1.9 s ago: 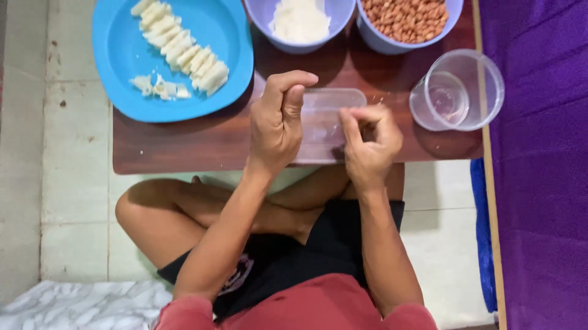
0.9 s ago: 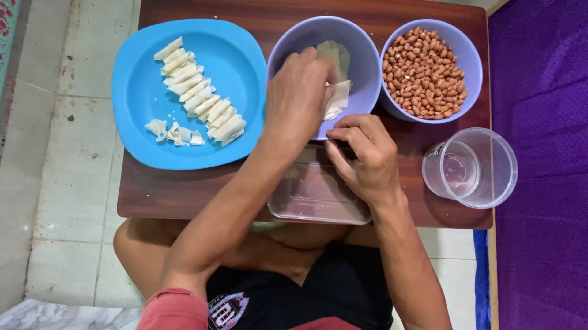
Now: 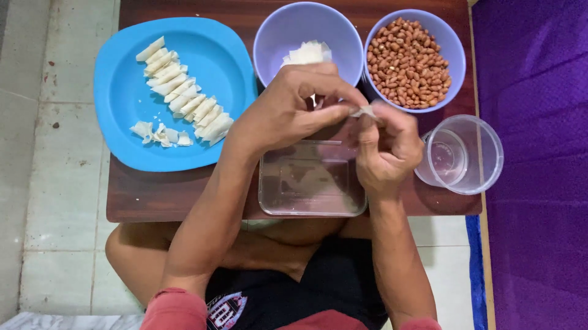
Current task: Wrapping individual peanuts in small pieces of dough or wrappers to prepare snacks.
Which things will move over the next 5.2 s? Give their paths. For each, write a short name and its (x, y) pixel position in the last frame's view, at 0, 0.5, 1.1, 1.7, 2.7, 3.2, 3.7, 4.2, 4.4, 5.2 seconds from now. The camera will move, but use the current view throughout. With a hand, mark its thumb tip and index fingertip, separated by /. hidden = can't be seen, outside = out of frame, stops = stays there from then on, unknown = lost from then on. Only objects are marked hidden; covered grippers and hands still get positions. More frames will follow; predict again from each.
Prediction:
small white dough wrapper: (365, 112) (381, 138) (389, 131) (385, 151) (383, 134) (384, 136) (380, 138) (385, 142) (384, 140) (371, 137)
left hand: (348, 117)/(362, 107) (363, 144)/(362, 144) (391, 128)/(364, 135) (397, 138)/(378, 140) (375, 127)/(372, 130) (379, 139)/(369, 138) (380, 127)/(384, 126) (374, 134)/(376, 129) (375, 134)/(376, 130) (371, 137)/(366, 139)
right hand: (362, 119)/(372, 111) (387, 151)/(419, 133) (399, 137)/(413, 123) (411, 149)/(422, 128) (399, 140)/(411, 121) (392, 139)/(391, 139) (388, 139)/(382, 145) (381, 141)/(390, 132) (380, 140)/(388, 135) (382, 138)/(381, 137)

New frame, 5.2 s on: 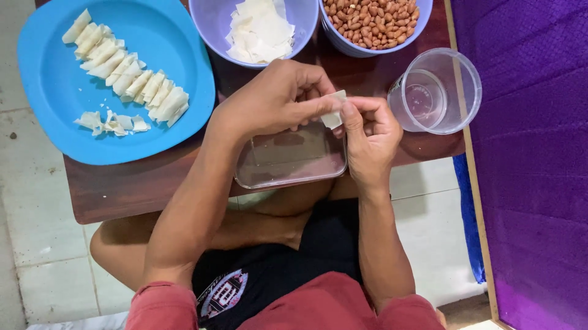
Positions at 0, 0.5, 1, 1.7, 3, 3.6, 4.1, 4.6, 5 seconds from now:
left hand: (333, 109)/(328, 112) (334, 97)/(315, 110) (333, 106)/(334, 102) (334, 97)/(330, 101) (331, 107)/(320, 105) (338, 106)/(327, 112) (347, 97)/(316, 120) (347, 93)/(325, 114) (342, 98)/(336, 106)
right hand: (346, 108)/(346, 107) (345, 106)/(341, 110) (345, 105)/(343, 105) (338, 111)/(337, 110) (342, 110)/(340, 109) (350, 104)/(337, 120) (361, 104)/(338, 133) (356, 102)/(339, 126) (373, 99)/(348, 119)

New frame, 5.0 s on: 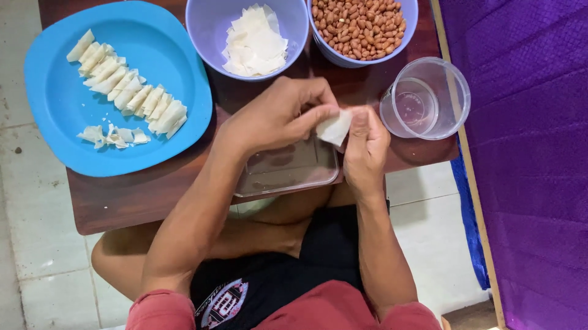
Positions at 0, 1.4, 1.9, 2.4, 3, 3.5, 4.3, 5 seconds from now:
small white dough wrapper: (334, 127) (318, 122) (325, 124) (323, 123) (325, 121) (329, 118) (333, 121) (327, 120)
left hand: (333, 110)/(328, 118) (329, 113)/(319, 112) (327, 99)/(316, 116) (331, 99)/(304, 120) (339, 112)/(299, 132) (335, 104)/(311, 125) (324, 114)/(325, 115) (316, 120)/(326, 118)
right hand: (363, 109)/(340, 129) (331, 117)/(333, 113) (343, 115)/(345, 104) (338, 119)/(352, 99) (340, 118)/(353, 98) (343, 117)/(355, 97) (340, 117)/(352, 95) (335, 124)/(334, 123)

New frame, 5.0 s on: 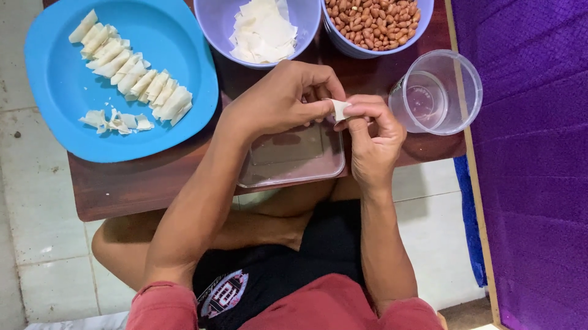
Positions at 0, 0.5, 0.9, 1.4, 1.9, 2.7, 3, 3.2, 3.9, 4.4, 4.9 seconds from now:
small white dough wrapper: (340, 110) (337, 97) (334, 98) (335, 115) (331, 118) (335, 109) (334, 108) (332, 111) (306, 128) (310, 131) (293, 138)
left hand: (329, 110)/(339, 108) (328, 102)/(328, 99) (337, 101)/(337, 98) (336, 105)/(333, 105) (339, 104)/(340, 100) (336, 97)/(337, 104) (335, 99)/(334, 103) (330, 108)/(331, 109) (300, 118)/(304, 130) (307, 126)/(312, 127) (307, 129)/(307, 133)
right hand: (347, 116)/(347, 114) (343, 112)/(355, 94) (345, 109)/(353, 94) (349, 109)/(356, 96) (343, 110)/(360, 88) (346, 107)/(351, 96) (347, 108)/(348, 105) (344, 109)/(345, 115) (318, 121)/(316, 123) (321, 129)/(326, 107) (309, 142)/(323, 108)

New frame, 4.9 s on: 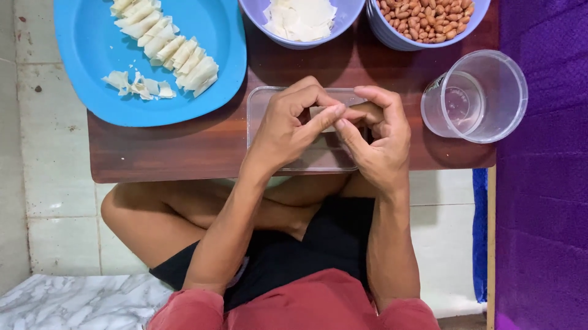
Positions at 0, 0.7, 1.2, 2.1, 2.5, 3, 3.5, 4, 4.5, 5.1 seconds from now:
small white dough wrapper: (323, 117) (329, 115) (329, 108) (331, 114) (331, 117) (327, 115) (330, 110) (335, 107) (332, 112) (313, 115)
clear rectangular plastic lid: (305, 129) (305, 129) (305, 129) (305, 129) (305, 129) (305, 129) (305, 129) (305, 129) (285, 121) (304, 117)
left hand: (341, 109)/(340, 114) (340, 112)/(333, 110) (331, 95)/(339, 100) (340, 104)/(330, 107) (342, 104)/(334, 109) (336, 96)/(337, 103) (335, 93)/(335, 97) (344, 100)/(327, 111) (325, 96)/(328, 86) (311, 105)/(314, 107)
right hand: (339, 124)/(359, 89) (336, 121)/(357, 84) (343, 109)/(359, 73) (344, 115)/(360, 82) (345, 114)/(360, 83) (341, 115)/(356, 83) (343, 116)/(357, 82) (344, 113)/(357, 82) (341, 112)/(342, 113) (344, 124)/(345, 104)

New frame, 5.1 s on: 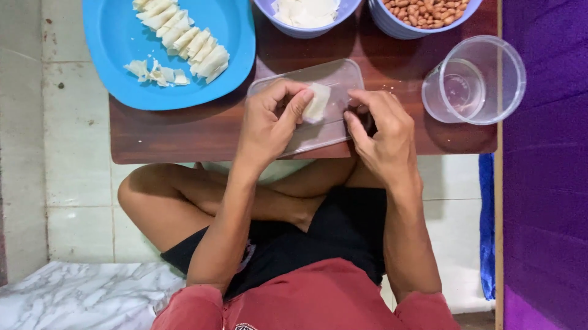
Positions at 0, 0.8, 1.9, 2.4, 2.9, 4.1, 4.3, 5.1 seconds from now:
small white dough wrapper: (315, 103) (328, 110) (328, 110) (325, 109) (327, 110) (329, 106) (332, 105) (328, 115)
left hand: (313, 92)/(316, 96) (323, 107)/(322, 119) (317, 109)/(318, 109) (315, 108)/(314, 108) (316, 111)/(315, 109) (322, 111)/(321, 103) (329, 120)/(325, 108) (318, 110)/(326, 100)
right hand: (346, 113)/(347, 92) (344, 114)/(355, 86) (344, 112)/(357, 88) (341, 114)/(354, 89) (344, 113)/(354, 91) (338, 109)/(345, 104) (334, 109)/(342, 100) (339, 116)/(352, 89)

